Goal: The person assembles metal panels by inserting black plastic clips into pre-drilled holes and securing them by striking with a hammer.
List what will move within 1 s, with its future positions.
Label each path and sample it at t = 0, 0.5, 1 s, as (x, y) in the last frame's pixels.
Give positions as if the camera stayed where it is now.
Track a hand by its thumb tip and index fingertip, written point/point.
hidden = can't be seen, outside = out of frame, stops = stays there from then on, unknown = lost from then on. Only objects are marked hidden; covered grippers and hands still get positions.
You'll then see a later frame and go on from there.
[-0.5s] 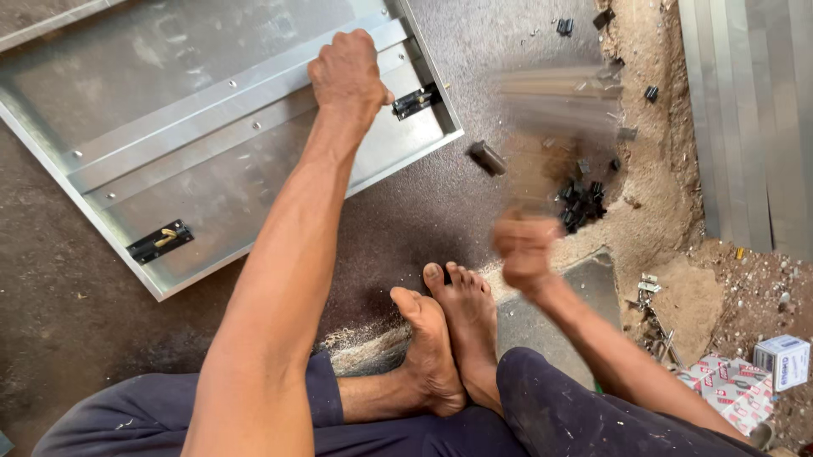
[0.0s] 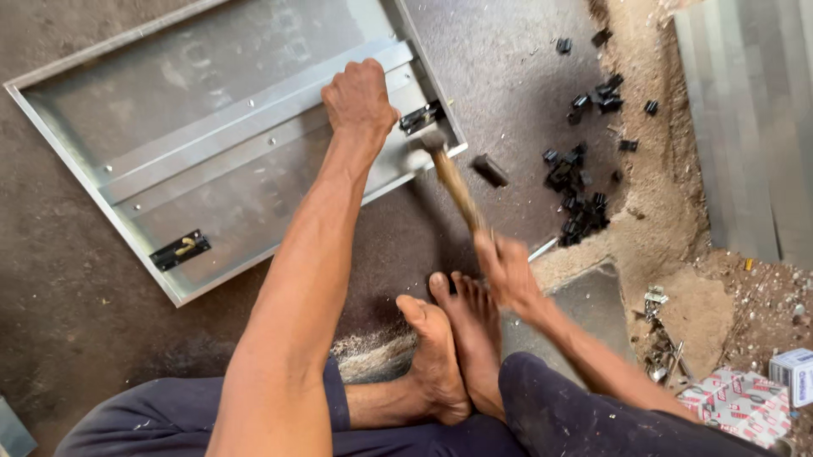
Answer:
wooden-handled hammer: (457, 190) (526, 113) (528, 169)
rectangular metal panel with black latches: (241, 137) (229, 124) (264, 129)
left hand: (400, 113)/(373, 90) (395, 118)/(375, 91) (431, 124)/(408, 134)
right hand: (492, 235)/(489, 258) (540, 159)/(559, 163) (420, 197)/(423, 168)

